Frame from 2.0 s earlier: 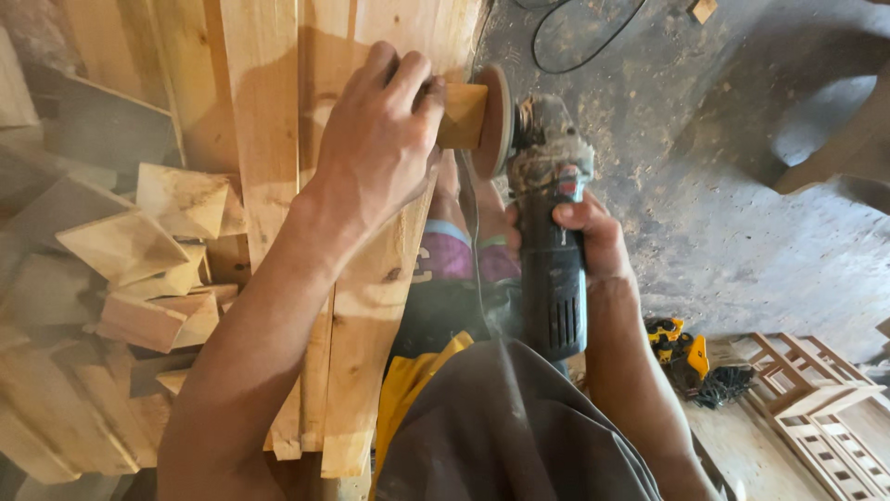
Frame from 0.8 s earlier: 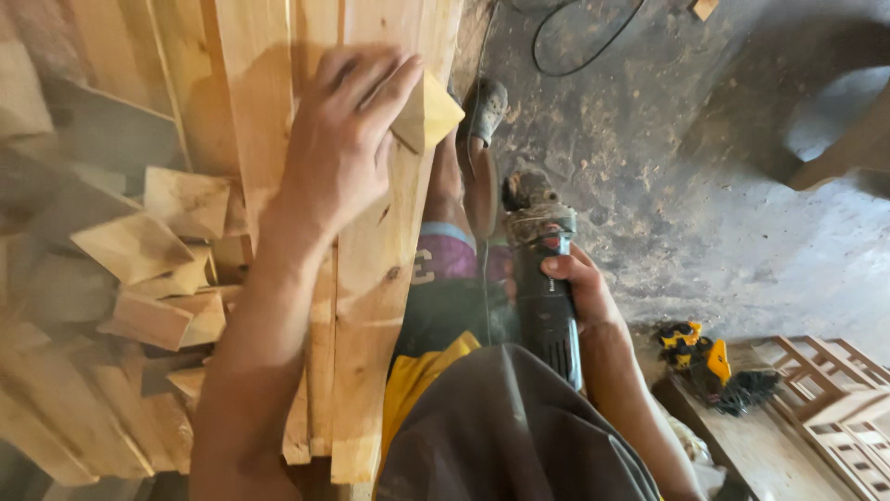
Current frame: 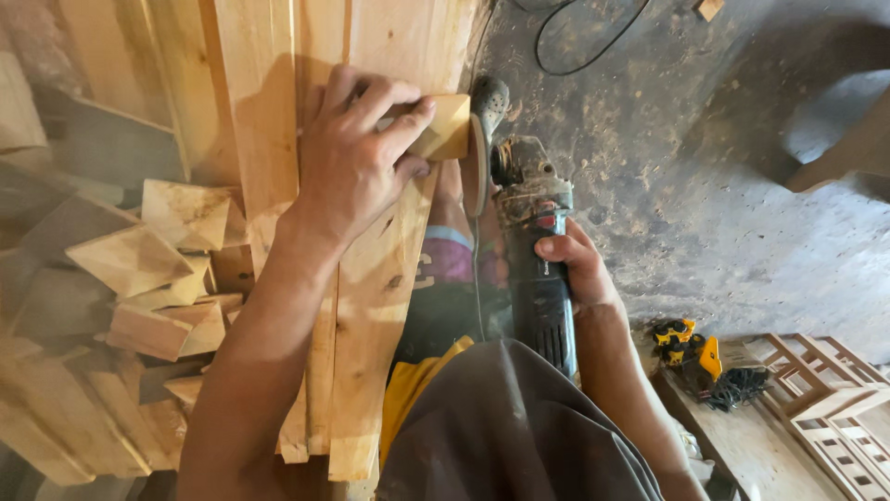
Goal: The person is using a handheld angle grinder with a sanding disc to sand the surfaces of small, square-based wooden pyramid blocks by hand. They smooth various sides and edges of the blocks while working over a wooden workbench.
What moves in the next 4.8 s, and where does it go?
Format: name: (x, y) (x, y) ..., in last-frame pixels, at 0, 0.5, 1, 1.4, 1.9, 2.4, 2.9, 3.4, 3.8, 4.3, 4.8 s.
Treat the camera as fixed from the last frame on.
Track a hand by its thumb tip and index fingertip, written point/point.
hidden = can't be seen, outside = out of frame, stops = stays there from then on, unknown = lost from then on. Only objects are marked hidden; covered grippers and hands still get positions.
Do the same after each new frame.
angle grinder with sanding disc: (535, 253) (538, 246) (532, 232) (520, 260) (593, 271) (627, 277) (592, 284) (611, 268) (606, 248) (534, 193) (526, 184)
wooden pyramid block: (441, 127) (447, 129) (441, 125) (435, 106) (503, 80) outside outside outside outside hidden hidden
wooden pyramid block: (17, 104) (17, 104) (17, 104) (17, 104) (17, 104) (17, 104) outside (410, 92) (427, 87) (426, 84) (421, 81)
left hand: (421, 166)/(434, 108) (418, 153)/(443, 111) (420, 155)/(437, 105) (418, 151)/(425, 88) (507, 112)/(482, 32) (349, 145)/(308, 103) (44, 98)/outside (416, 130)/(408, 50) (422, 139)/(394, 54) (426, 137)/(413, 61) (430, 139)/(413, 57)
right hand: (549, 244)/(512, 218) (551, 240)/(512, 214) (544, 226)/(512, 189) (530, 264)/(499, 238) (621, 273)/(574, 231) (648, 290)/(610, 241) (622, 293)/(571, 240) (640, 286)/(592, 216) (622, 267)/(589, 210) (506, 223)/(593, 135) (501, 213)/(591, 127)

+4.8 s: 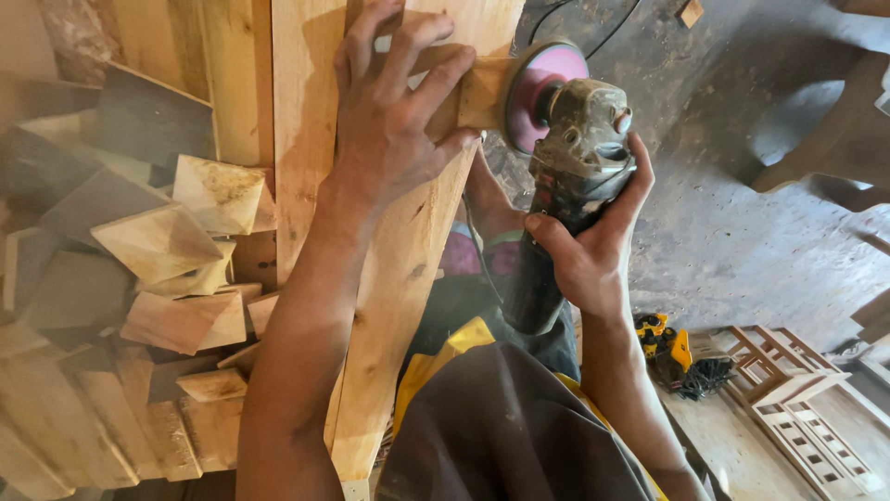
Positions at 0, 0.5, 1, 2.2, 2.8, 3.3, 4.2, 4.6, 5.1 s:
angle grinder with sanding disc: (563, 192) (564, 191) (574, 198) (588, 205) (569, 195) (566, 197) (570, 207) (560, 201) (558, 194)
wooden pyramid block: (487, 93) (484, 91) (487, 84) (447, 79) (473, 105) (473, 107) (473, 97) stops
left hand: (464, 143)/(463, 64) (463, 136)/(464, 61) (464, 129)/(462, 57) (473, 126)/(412, 81) (443, 143)/(451, 75) (453, 144)/(456, 72) (444, 139)/(454, 67) stops
right hand: (537, 219)/(631, 140) (537, 221)/(632, 141) (547, 221)/(639, 144) (564, 225)/(649, 148) (536, 223)/(631, 145) (533, 224)/(622, 147) (539, 227)/(624, 155) (532, 228)/(619, 147) (532, 224)/(622, 149)

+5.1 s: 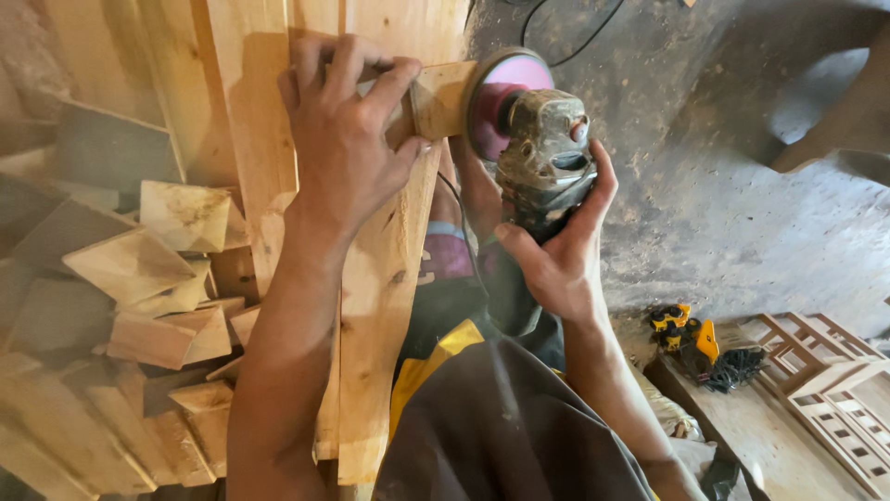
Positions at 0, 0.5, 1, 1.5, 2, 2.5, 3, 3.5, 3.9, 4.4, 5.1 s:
angle grinder with sanding disc: (535, 198) (562, 220) (564, 204) (536, 194) (551, 209) (532, 196) (562, 207) (555, 209) (532, 197) (549, 209) (564, 205)
wooden pyramid block: (445, 100) (424, 82) (442, 107) (441, 112) (444, 109) (438, 111) (418, 97) (439, 118) (442, 114) stops
left hand: (417, 144)/(417, 69) (392, 113)/(379, 31) (426, 150)/(410, 90) (426, 158)/(408, 89) (426, 157)/(406, 93) (425, 156)/(404, 93) (392, 133)/(375, 57) (428, 163)/(408, 99) (429, 162)/(415, 99) (428, 164)/(414, 97) (424, 158)/(418, 88)
right hand: (510, 229)/(597, 148) (534, 237)/(619, 161) (535, 228)/(627, 145) (514, 229)/(600, 140) (527, 233)/(608, 149) (508, 231)/(594, 146) (536, 224)/(626, 152) (530, 231)/(618, 153) (507, 230)/(591, 145) (523, 232)/(605, 149) (552, 222)/(604, 150)

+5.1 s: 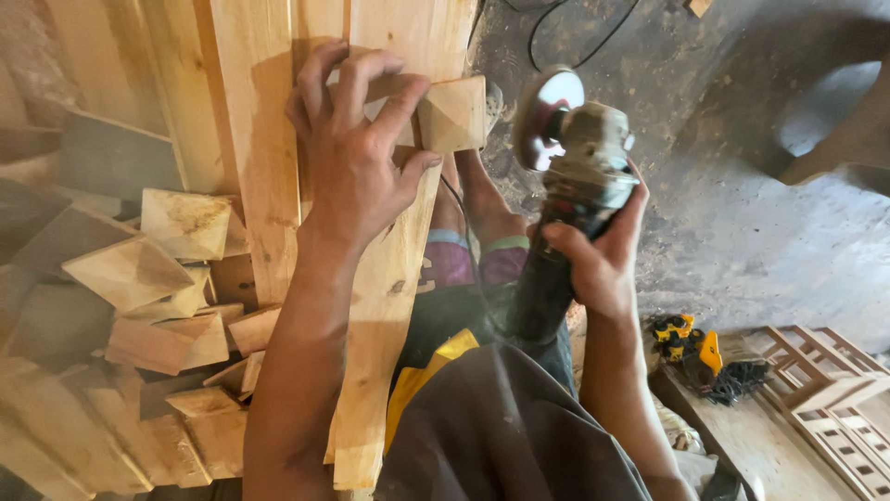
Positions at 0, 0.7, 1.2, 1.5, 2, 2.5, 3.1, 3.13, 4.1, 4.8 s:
angle grinder with sanding disc: (570, 212) (558, 242) (559, 243) (556, 231) (550, 212) (559, 210) (522, 260) (519, 268) (571, 256) (554, 247)
wooden pyramid block: (453, 114) (442, 107) (464, 105) (478, 103) (474, 94) (469, 94) (445, 106) (443, 106) (444, 128) (469, 128)
left hand: (430, 159)/(425, 89) (417, 122)/(418, 98) (456, 138)/(453, 81) (460, 140)/(461, 88) (456, 136)/(455, 83) (444, 135)/(450, 85) (431, 144)/(429, 94) (428, 145)/(428, 96) (433, 164)/(421, 103) (442, 162)/(464, 106)
right hand: (557, 228)/(613, 157) (576, 246)/(534, 205) (581, 236)/(529, 198) (575, 225)/(524, 194) (569, 206)/(524, 181) (579, 204)/(527, 182) (539, 251)/(506, 225) (537, 260)/(504, 234) (591, 253)/(545, 222) (576, 238)/(531, 199)

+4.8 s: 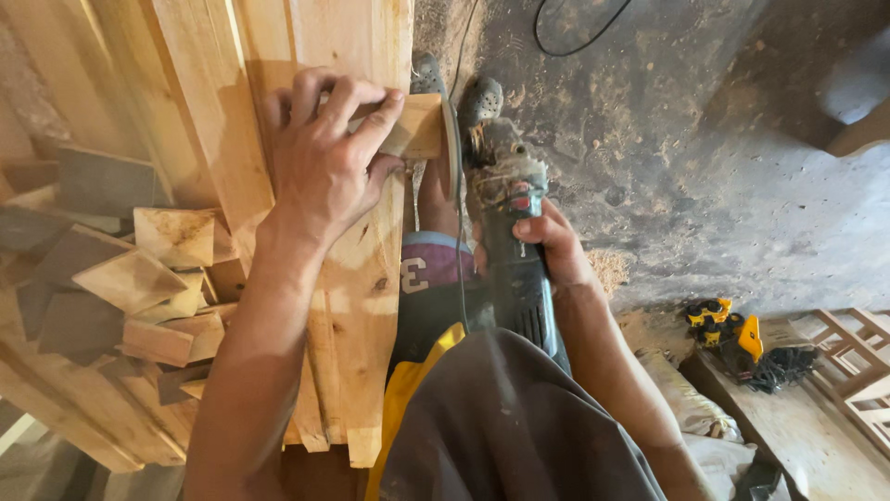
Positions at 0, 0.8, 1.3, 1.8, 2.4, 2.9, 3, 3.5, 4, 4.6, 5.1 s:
angle grinder with sanding disc: (510, 237) (509, 232) (510, 284) (523, 262) (498, 245) (500, 252) (501, 240) (486, 286) (612, 268) (541, 256) (528, 242)
wooden pyramid block: (413, 125) (413, 123) (376, 126) (377, 144) (399, 146) (393, 149) (399, 147) (385, 143) (356, 147) (422, 140) (421, 140)
left hand: (396, 159)/(400, 104) (392, 160)/(397, 100) (345, 148)/(367, 89) (375, 180)/(345, 117) (388, 176)/(382, 125) (386, 175)/(383, 124) (387, 176)/(382, 127) (380, 180)/(372, 122) (387, 177)/(310, 121) (407, 178)/(398, 118) (406, 178)/(405, 119)
right hand: (524, 226)/(491, 192) (524, 223)/(487, 187) (522, 277)/(496, 244) (537, 255)/(504, 235) (510, 235)/(477, 199) (509, 242)/(479, 207) (511, 235)/(479, 201) (501, 292)/(475, 266) (633, 265)/(596, 231) (560, 252)/(519, 215) (541, 230)/(502, 195)

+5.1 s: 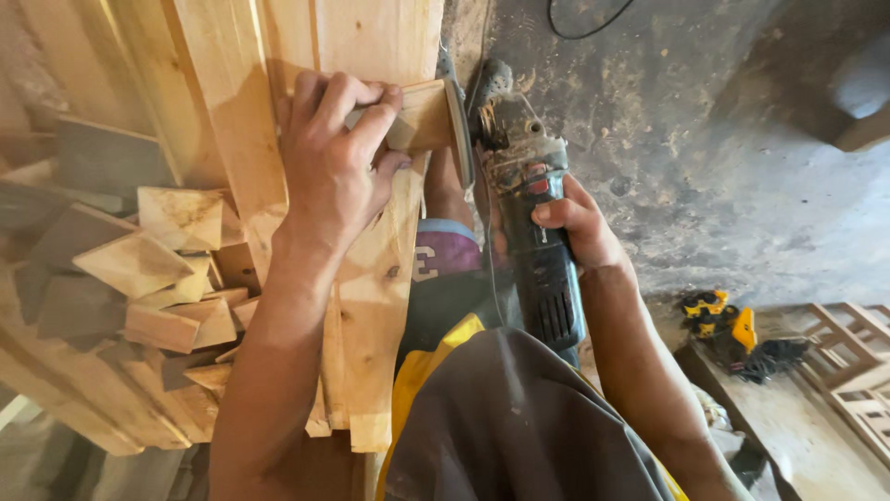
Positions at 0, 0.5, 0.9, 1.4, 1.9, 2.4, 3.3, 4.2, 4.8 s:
angle grinder with sanding disc: (531, 225) (525, 230) (522, 250) (619, 275) (701, 272) (754, 262) (674, 255) (568, 208) (526, 160)
wooden pyramid block: (420, 116) (402, 121) (409, 129) (395, 169) (506, 108) outside (575, 73) (575, 73) hidden
wooden pyramid block: (133, 263) (133, 263) (133, 263) (133, 263) (133, 263) (79, 268) outside (348, 139) (357, 102)
left hand: (404, 159)/(402, 94) (397, 160)/(395, 99) (393, 163)/(392, 105) (398, 224)/(381, 151) (488, 126)/(498, 86) (651, 104)/(632, 56) (140, 163)/(50, 180) (393, 138)/(344, 78) (408, 141)/(371, 73)
right hand: (545, 212)/(504, 177) (540, 220)/(502, 189) (535, 244)/(497, 218) (638, 278)/(603, 243) (738, 278)/(690, 218) (799, 267)/(752, 205) (698, 289)/(645, 203) (544, 246)/(572, 169) (505, 210)/(570, 106)

